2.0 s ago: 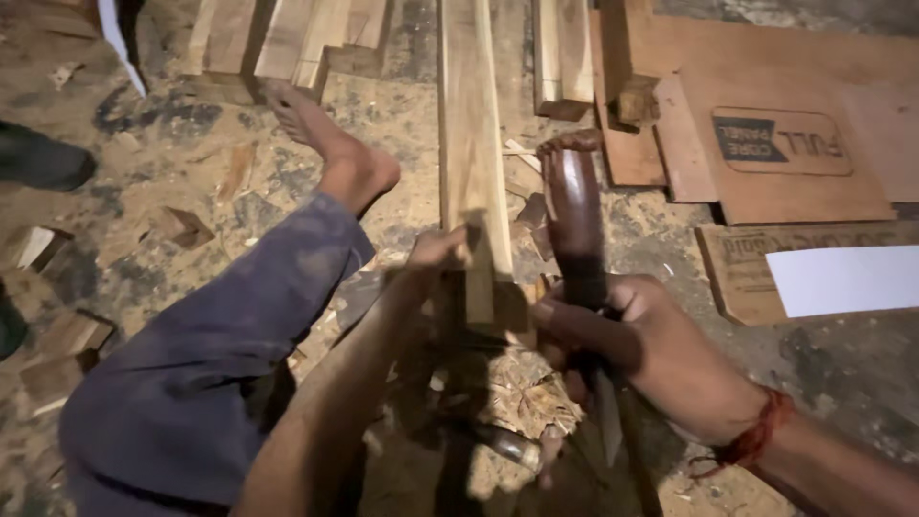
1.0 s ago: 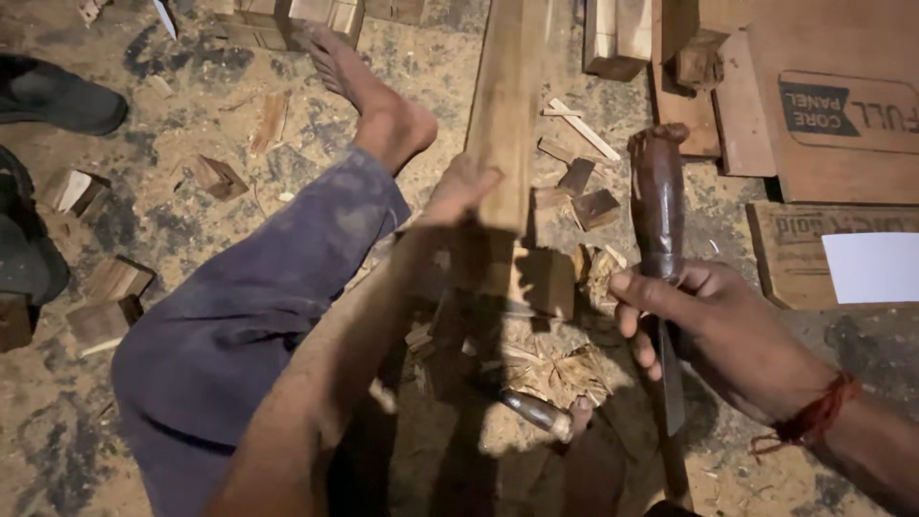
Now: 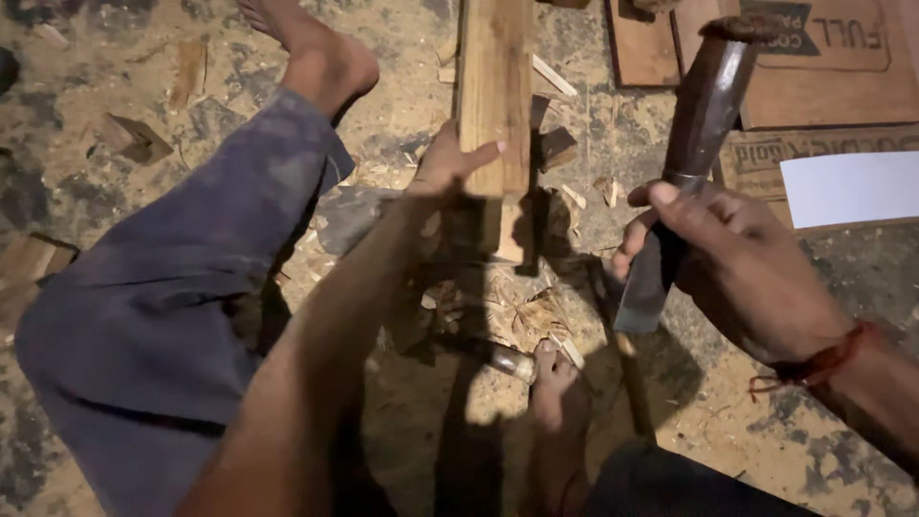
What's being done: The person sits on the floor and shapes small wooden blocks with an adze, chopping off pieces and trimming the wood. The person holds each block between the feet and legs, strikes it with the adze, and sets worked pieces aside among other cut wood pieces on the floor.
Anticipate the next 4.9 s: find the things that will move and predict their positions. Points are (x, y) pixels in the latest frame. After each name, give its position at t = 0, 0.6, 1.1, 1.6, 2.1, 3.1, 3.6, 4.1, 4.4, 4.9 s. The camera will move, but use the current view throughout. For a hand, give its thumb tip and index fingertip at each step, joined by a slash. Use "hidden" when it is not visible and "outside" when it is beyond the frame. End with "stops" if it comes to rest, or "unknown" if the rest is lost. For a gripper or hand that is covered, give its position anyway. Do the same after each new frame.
long wooden beam with tenon end: (495, 108) (482, 122) stops
large chisel with dark wooden handle: (689, 165) (639, 81) (602, 84) (568, 90) (584, 113) (590, 128) (566, 119) (550, 129) (546, 134) (560, 115)
adze with wooden handle: (622, 337) (622, 337) (622, 337) (622, 337) (546, 278) (532, 278) (493, 261) (662, 235) (571, 129) (658, 242)
left hand: (505, 146)/(486, 125) (603, 76)/(591, 3) (645, 64)/outside (596, 123)/(595, 50) (611, 150)/(581, 57) (607, 172)/(581, 78) (584, 161)/(574, 91) (571, 167)/(563, 79) (567, 176)/(551, 80) (594, 145)/(578, 94)
right hand: (661, 199)/(646, 233) (610, 119)/(605, 85) (626, 169)/(612, 163) (629, 333)/(632, 322) (623, 341)/(640, 331) (620, 335)/(629, 333) (633, 283)/(618, 310) (656, 150)/(672, 156) (621, 174)/(652, 187) (673, 151)/(690, 181)

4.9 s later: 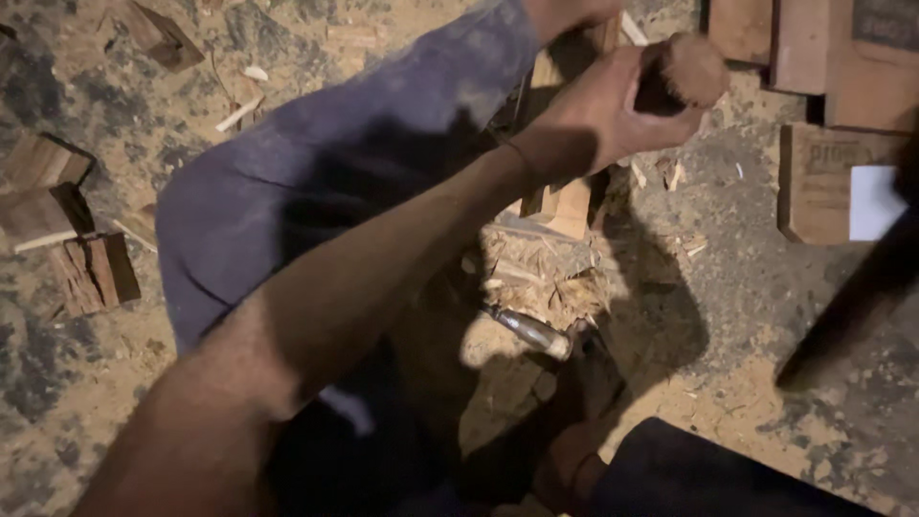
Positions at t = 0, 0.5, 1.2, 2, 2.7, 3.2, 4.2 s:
large chisel with dark wooden handle: (668, 86) (606, 90) (649, 93) (636, 101) (617, 127) (594, 53) (659, 48)
adze with wooden handle: (879, 273) (852, 167) (864, 208) (860, 175) outside (868, 176) (903, 188)
left hand: (702, 127)/(691, 64) (628, 130)/(624, 74) (676, 142)/(677, 96) (674, 144)/(642, 74) (643, 166)/(623, 96) (617, 89)/(600, 56) (680, 47)/(693, 13)
right hand: (790, 147)/(797, 183) (790, 160)/(792, 178) (820, 203)/(799, 204) (790, 200)/(779, 194) (782, 154)/(786, 166) (766, 199)/(744, 202) (823, 182)/(835, 225)

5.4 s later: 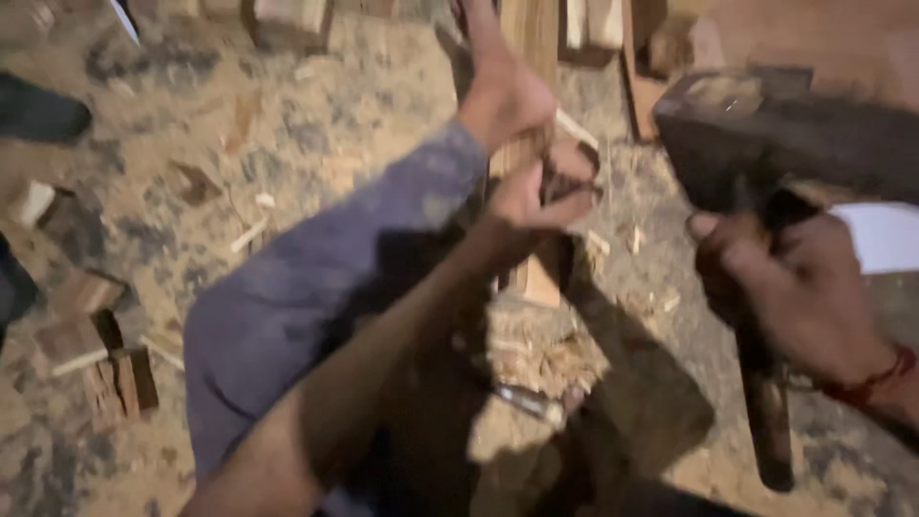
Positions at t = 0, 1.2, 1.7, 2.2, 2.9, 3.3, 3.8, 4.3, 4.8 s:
large chisel with dark wooden handle: (563, 172) (586, 181) (597, 181) (600, 185) (578, 151) (584, 134) (557, 166) (558, 185) (566, 203)
adze with wooden handle: (754, 201) (680, 173) (725, 174) (733, 173) (715, 219) (721, 230) (720, 233) (746, 207) (702, 200)
left hand: (593, 201)/(581, 192) (596, 217)/(601, 198) (614, 210)/(607, 189) (615, 216)/(597, 198) (605, 181)/(601, 164) (618, 166)/(599, 167) (591, 188)/(578, 166) (595, 210)/(575, 171) (598, 233)/(595, 208)
right hand: (714, 236)/(732, 282) (664, 216)/(665, 234) (697, 202)/(702, 230) (703, 200)/(694, 221) (681, 239)/(687, 273) (687, 241)/(706, 285) (684, 248)/(701, 292) (705, 221)/(706, 270) (659, 234)/(693, 283)

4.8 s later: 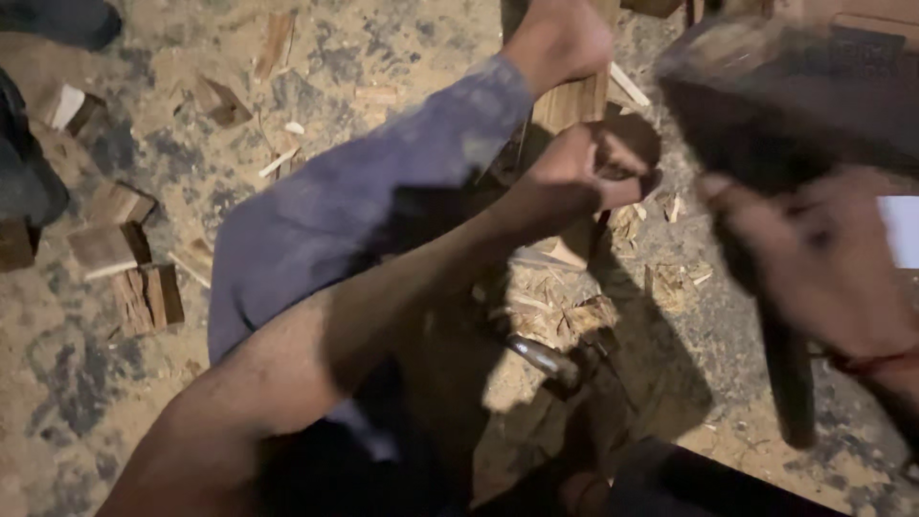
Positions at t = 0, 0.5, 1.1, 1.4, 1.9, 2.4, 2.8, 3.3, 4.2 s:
large chisel with dark wooden handle: (617, 158) (672, 157) (632, 115) (642, 128) (637, 155) (655, 170) (624, 180) (650, 154) (639, 169)
adze with wooden handle: (775, 165) (856, 258) (837, 263) (825, 235) (743, 196) (777, 197) (723, 210) (786, 207) (731, 185)
left hand: (650, 193)/(648, 166) (694, 193)/(688, 158) (662, 144)/(646, 124) (680, 164)/(667, 124) (665, 196)/(642, 184) (669, 200)/(669, 184) (647, 213)/(635, 196) (669, 191)/(666, 157) (664, 196)/(668, 165)
right hand: (719, 200)/(746, 256) (785, 205)/(784, 235) (824, 192)/(833, 252) (811, 189)/(814, 246) (720, 231)/(737, 277) (743, 226)/(749, 256) (701, 242)/(713, 267) (767, 216)/(747, 235) (707, 220)/(723, 246)

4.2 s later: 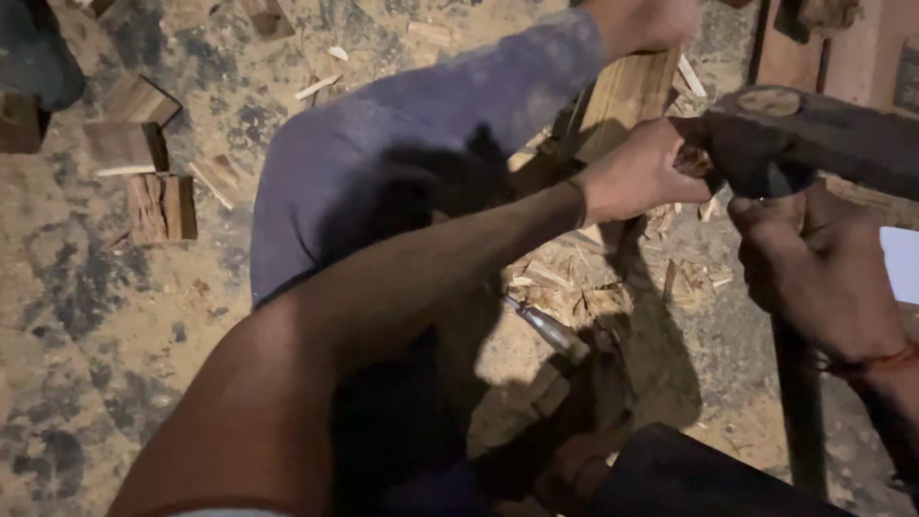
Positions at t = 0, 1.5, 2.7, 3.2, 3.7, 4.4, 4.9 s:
large chisel with dark wooden handle: (692, 155) (736, 102) (724, 135) (681, 148) (705, 122) (721, 132) (738, 83)
adze with wooden handle: (790, 187) (858, 217) (807, 193) (769, 205) (799, 182) (857, 200) (825, 206)
left hand: (714, 188)/(724, 156) (738, 154)/(757, 89) (734, 181)/(748, 146) (706, 183)/(720, 131) (723, 167)/(735, 113) (726, 168)/(702, 152) (756, 123)/(748, 84)
right hand: (756, 219)/(766, 249) (813, 182)/(815, 238) (762, 211)/(771, 249) (754, 227)/(762, 259) (766, 207)/(772, 246) (811, 184)/(792, 237) (789, 211)/(785, 255)

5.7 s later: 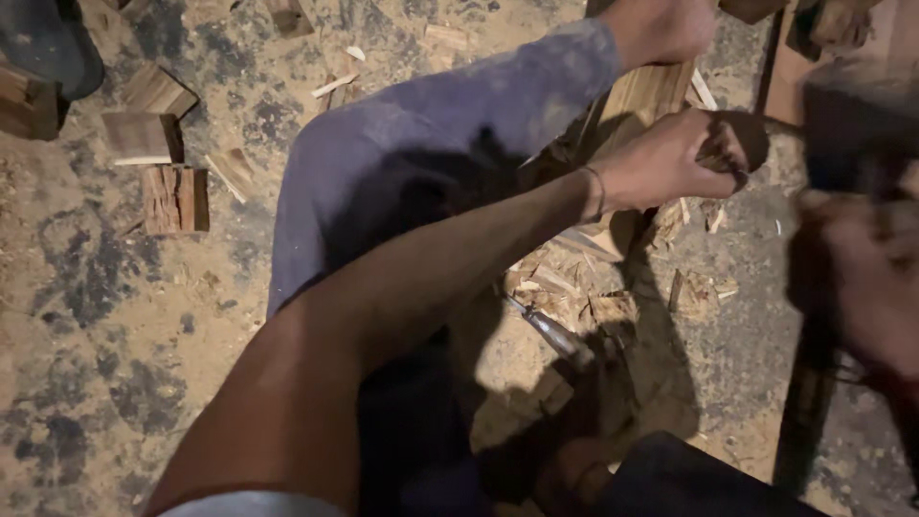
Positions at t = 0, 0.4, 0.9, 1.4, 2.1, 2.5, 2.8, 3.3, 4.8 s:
large chisel with dark wooden handle: (725, 146) (713, 160) (695, 160) (724, 144) (745, 116) (719, 120) (751, 131) (720, 147) (670, 102)
adze with wooden handle: (847, 201) (812, 209) (807, 205) (813, 202) (875, 212) (819, 186) (852, 192) (805, 198) (834, 253)
left hand: (733, 188)/(718, 169) (723, 205)/(718, 179) (705, 196)/(712, 170) (731, 187)/(725, 158) (757, 163)/(759, 129) (749, 165)/(775, 111) (767, 174)/(761, 148) (714, 190)/(740, 148) (716, 104)/(698, 94)
right hand: (806, 214)/(800, 249) (786, 246)/(773, 256) (783, 235)/(780, 265) (781, 223)/(783, 255) (876, 196)/(832, 248) (795, 206)/(798, 240) (794, 195)/(795, 225) (779, 222)/(776, 239) (769, 256)/(777, 293)

